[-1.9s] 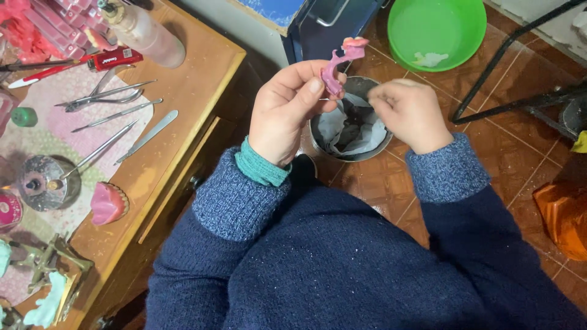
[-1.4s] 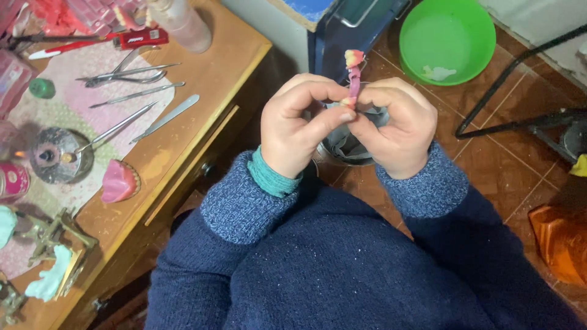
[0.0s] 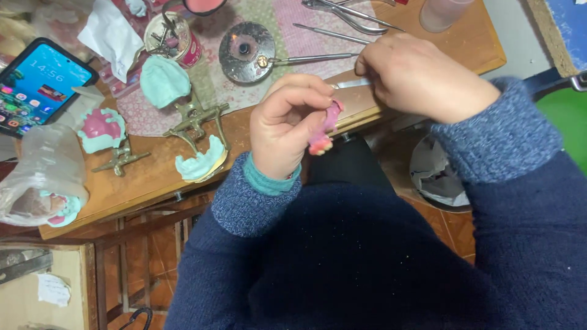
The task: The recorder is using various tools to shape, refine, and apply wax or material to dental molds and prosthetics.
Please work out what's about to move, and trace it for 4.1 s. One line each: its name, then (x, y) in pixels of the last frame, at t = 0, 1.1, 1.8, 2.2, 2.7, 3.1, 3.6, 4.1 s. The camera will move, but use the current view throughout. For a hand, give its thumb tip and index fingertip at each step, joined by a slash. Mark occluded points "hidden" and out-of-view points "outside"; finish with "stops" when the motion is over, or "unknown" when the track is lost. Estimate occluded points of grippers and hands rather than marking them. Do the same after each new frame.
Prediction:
pink wax partial denture: (327, 126) (514, 178) (536, 197) (535, 195) (527, 182) (514, 171) (526, 146) (542, 173)
flat steel scalpel: (358, 82) (580, 171) (585, 185) (578, 184) (582, 176) outside outside outside
left hand: (326, 113)/(323, 101) (515, 164)/(525, 156) (538, 186)/(549, 177) (537, 181)/(547, 173) (526, 167)/(533, 161) (518, 165)/(523, 156) (513, 150)/(521, 155) (521, 181)/(531, 171)
right hand: (376, 79)/(368, 68) (540, 182)/(535, 168) (534, 194)/(574, 197) (530, 187)/(567, 197) (536, 175)/(571, 186) (552, 180)/outside (569, 181)/outside (541, 181)/(549, 178)

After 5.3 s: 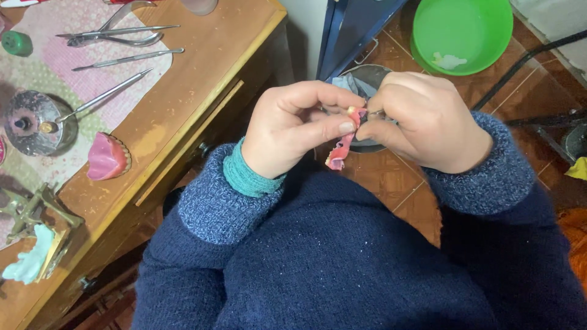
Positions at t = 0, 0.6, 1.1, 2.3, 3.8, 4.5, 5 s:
pink wax partial denture: (346, 139) (349, 130) (342, 123) (370, 127) (366, 93) (386, 100) (379, 102)
flat steel scalpel: (377, 114) (370, 111) (361, 110) (401, 110) (426, 105) (433, 84) (419, 82)
left hand: (347, 124)/(359, 104) (351, 117)/(360, 103) (346, 109)/(355, 96) (382, 111)/(395, 103) (373, 88)/(386, 62) (384, 87)/(387, 75) (383, 97)/(386, 71)
right hand: (354, 137)/(375, 116) (349, 137)/(374, 115) (341, 124)/(371, 115) (388, 136)/(415, 113) (400, 115)/(432, 107) (399, 96)/(392, 90) (383, 101)/(389, 99)

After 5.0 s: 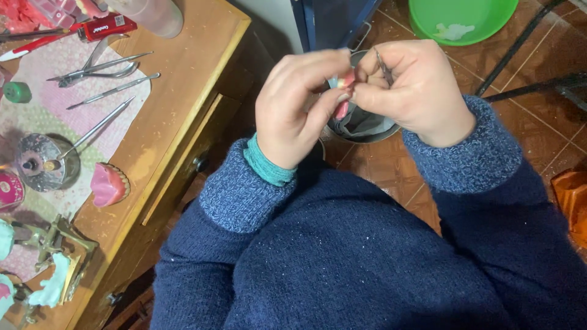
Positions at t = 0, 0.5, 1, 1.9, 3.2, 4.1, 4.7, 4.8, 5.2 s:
pink wax partial denture: (344, 95) (321, 100) (321, 122) (317, 119) (318, 132) (321, 130) (327, 113) (330, 115) (345, 125)
flat steel scalpel: (384, 68) (377, 68) (351, 116) (341, 127) (344, 133) (347, 135) (405, 95) (414, 89) hidden
left hand: (346, 90)/(340, 64) (323, 99)/(325, 89) (328, 125)/(325, 119) (330, 131)/(326, 121) (331, 145)/(331, 133) (335, 145)/(332, 134) (342, 118)/(334, 111) (344, 121)/(336, 111) (354, 129)/(355, 120)
right hand: (352, 93)/(357, 90) (360, 85)/(358, 75) (346, 151)/(365, 116) (341, 154)/(362, 124) (348, 157)/(361, 124) (348, 155)/(369, 129) (378, 117)/(419, 97) (388, 108)/(431, 92) (408, 83)/(440, 83)

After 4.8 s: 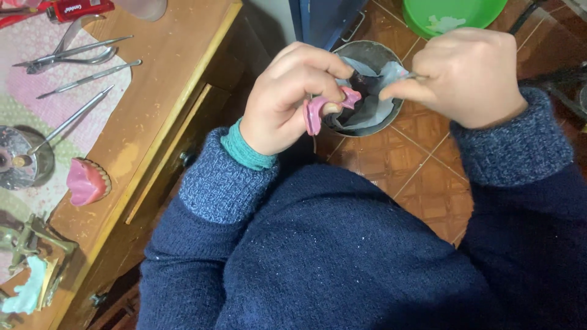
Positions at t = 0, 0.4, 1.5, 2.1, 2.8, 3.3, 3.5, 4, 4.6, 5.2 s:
pink wax partial denture: (328, 104) (345, 114) (340, 131) (107, 263) outside outside outside (4, 234) (8, 230) (10, 230)
flat steel scalpel: (415, 76) hidden hidden (158, 126) (122, 100) stops
round-handled steel wax spatula: (72, 118) (72, 118) (72, 118) (72, 118) (62, 127) outside outside outside outside outside
left hand: (343, 109)/(335, 99) (354, 118)/(356, 108) (334, 157)/(341, 128) (121, 290)/(117, 269) (5, 313)/(3, 297) (24, 265)/outside (34, 250)/outside (38, 254)/(13, 247) (40, 248)/(9, 244) (41, 249)/(13, 245)
right hand: (385, 97)/(429, 81) (405, 71)/(437, 72) (358, 126)/(349, 101) (204, 96)/(195, 99) (138, 78)/(137, 88) (27, 147)/(24, 137) (37, 118)/(39, 115) (51, 96)/(71, 106) (40, 104)/(63, 112) (43, 116)/(76, 134)

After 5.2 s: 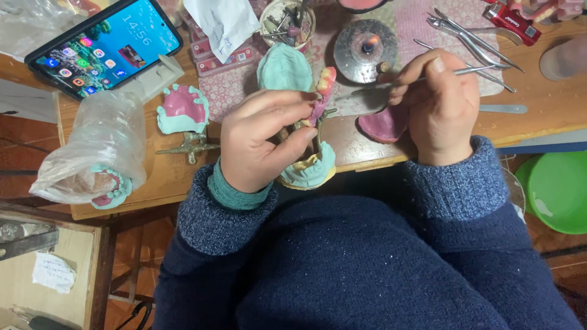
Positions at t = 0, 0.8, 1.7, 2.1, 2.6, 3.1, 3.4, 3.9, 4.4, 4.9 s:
pink wax partial denture: (321, 98) (318, 104) (310, 103) (301, 101) (302, 100) (304, 101) (305, 100) (308, 104) (313, 107) (317, 109)
round-handled steel wax spatula: (424, 80) (433, 50) (436, 52) (434, 53) (435, 53) (437, 52) (438, 52) (428, 52) (425, 60) (404, 111)
left hand: (310, 130)/(307, 109) (298, 135)/(303, 110) (291, 129)/(302, 104) (279, 118)/(294, 97) (279, 116)/(295, 96) (282, 116)/(298, 97) (282, 116)/(299, 97) (285, 118)/(303, 100) (293, 125)/(309, 105) (295, 127)/(311, 108)
right hand: (439, 61)/(410, 83) (445, 40)/(420, 40) (447, 45)/(422, 46) (445, 46)/(421, 47) (446, 46)/(421, 47) (447, 46)/(422, 47) (447, 46)/(423, 49) (446, 46)/(422, 50) (444, 56)/(422, 61) (428, 101)/(407, 92)

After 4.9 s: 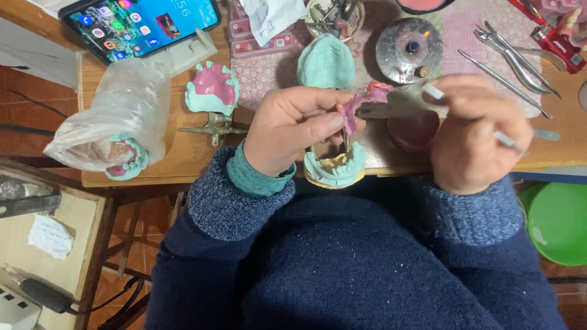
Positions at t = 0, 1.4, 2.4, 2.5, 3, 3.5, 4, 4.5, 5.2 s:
pink wax partial denture: (360, 104) (358, 88) (362, 93) (363, 93) (361, 93) (364, 97) (365, 96) (365, 97) (360, 102)
round-handled steel wax spatula: (472, 117) (492, 62) (503, 25) (504, 27) (504, 31) (455, 120) (443, 133) (444, 141) (490, 127)
left hand: (335, 120)/(353, 102) (338, 123)/(344, 101) (342, 129)/(349, 108) (343, 129)/(350, 109) (345, 131)/(354, 108) (347, 133)/(356, 109) (348, 133)/(355, 109) (348, 132)/(354, 109) (339, 130)/(354, 110)
right hand: (485, 111)/(459, 100) (513, 54)/(483, 62) (524, 21)/(497, 27) (524, 21)/(497, 31) (521, 27)/(494, 37) (481, 127)/(460, 114) (453, 141)/(446, 128) (448, 142)/(444, 135) (499, 144)/(473, 121)

